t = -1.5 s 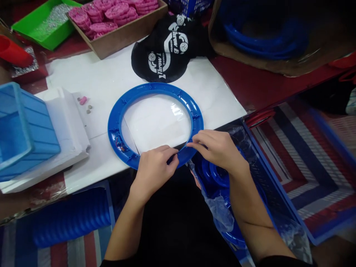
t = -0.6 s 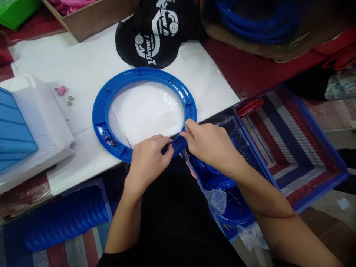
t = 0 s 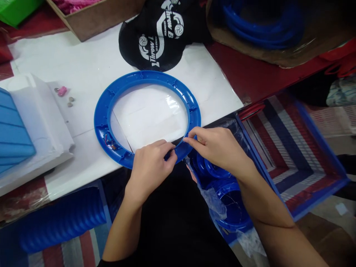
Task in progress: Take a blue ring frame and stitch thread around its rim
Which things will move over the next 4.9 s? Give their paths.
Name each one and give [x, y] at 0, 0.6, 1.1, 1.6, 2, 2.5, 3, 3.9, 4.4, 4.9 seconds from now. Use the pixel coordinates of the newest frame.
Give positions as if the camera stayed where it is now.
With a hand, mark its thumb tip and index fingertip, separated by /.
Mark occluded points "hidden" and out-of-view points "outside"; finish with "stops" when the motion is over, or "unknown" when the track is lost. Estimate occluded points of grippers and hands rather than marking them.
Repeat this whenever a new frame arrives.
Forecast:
blue plastic ring frame: [147, 120] [146, 120] [145, 124] [144, 124] [146, 125] [144, 128] [142, 127] [139, 129] stops
left hand: [171, 151]/[176, 150] [171, 151]/[176, 150] [177, 145]/[176, 149] [169, 149]/[170, 153] [176, 145]/[175, 149] [175, 145]/[174, 149] [177, 148]/[174, 151] [165, 152]/[165, 155] [174, 143]/[174, 143] [171, 145]/[171, 148]
right hand: [185, 139]/[191, 142] [187, 139]/[191, 142] [188, 138]/[194, 144] [186, 135]/[190, 139] [186, 138]/[189, 146] [190, 133]/[190, 136] [188, 132]/[190, 138] [182, 132]/[184, 137] [185, 137]/[184, 141] [183, 128]/[184, 133]

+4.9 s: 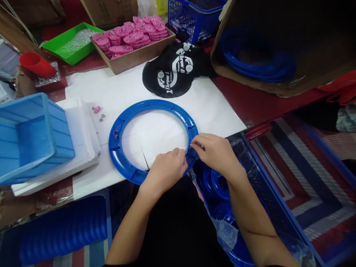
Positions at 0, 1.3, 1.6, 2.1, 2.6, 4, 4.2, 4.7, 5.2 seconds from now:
right hand: [192, 144]/[193, 149] [193, 152]/[197, 159] [193, 152]/[197, 158] [193, 154]/[193, 160] [193, 140]/[194, 146] [191, 146]/[193, 153] [190, 146]/[192, 151] [191, 149]/[190, 153] [196, 155]/[194, 159]

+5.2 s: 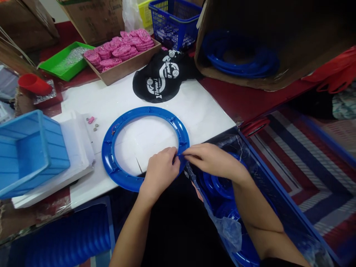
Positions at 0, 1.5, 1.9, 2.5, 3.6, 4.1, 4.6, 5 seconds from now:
left hand: [176, 157]/[177, 160] [170, 162]/[172, 166] [170, 163]/[172, 167] [175, 157]/[175, 161] [175, 158]/[174, 162] [175, 155]/[174, 161] [176, 152]/[177, 153] [171, 155]/[173, 159]
right hand: [186, 156]/[185, 160] [179, 147]/[181, 152] [181, 149]/[182, 155] [183, 152]/[185, 158] [180, 140]/[183, 143] [181, 141]/[185, 143] [182, 142]/[187, 145] [178, 139]/[179, 143]

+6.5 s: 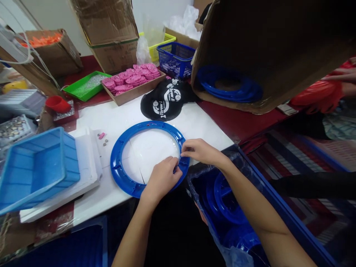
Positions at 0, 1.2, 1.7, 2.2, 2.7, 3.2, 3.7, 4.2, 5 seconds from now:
blue plastic ring frame: [150, 159] [157, 160] [160, 159] [159, 160] [153, 157] stops
left hand: [176, 168]/[178, 171] [178, 173]/[176, 174] [179, 177]/[173, 178] [179, 177]/[172, 177] [174, 174]/[174, 176] [174, 173]/[174, 175] [175, 173]/[174, 176] [174, 173]/[181, 169] [174, 176]/[180, 171]

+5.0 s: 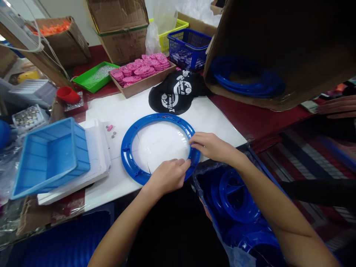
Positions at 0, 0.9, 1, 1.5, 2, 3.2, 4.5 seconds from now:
left hand: [181, 171]/[188, 166] [190, 153]/[190, 154] [189, 152]/[189, 153] [187, 162]/[187, 163] [186, 166]/[186, 166] [181, 170]/[184, 172] [183, 166]/[183, 171]
right hand: [193, 144]/[190, 147] [194, 149]/[191, 146] [195, 149]/[192, 147] [195, 150]/[198, 154] [193, 151]/[194, 156] [192, 158]/[195, 163] [192, 153]/[192, 157]

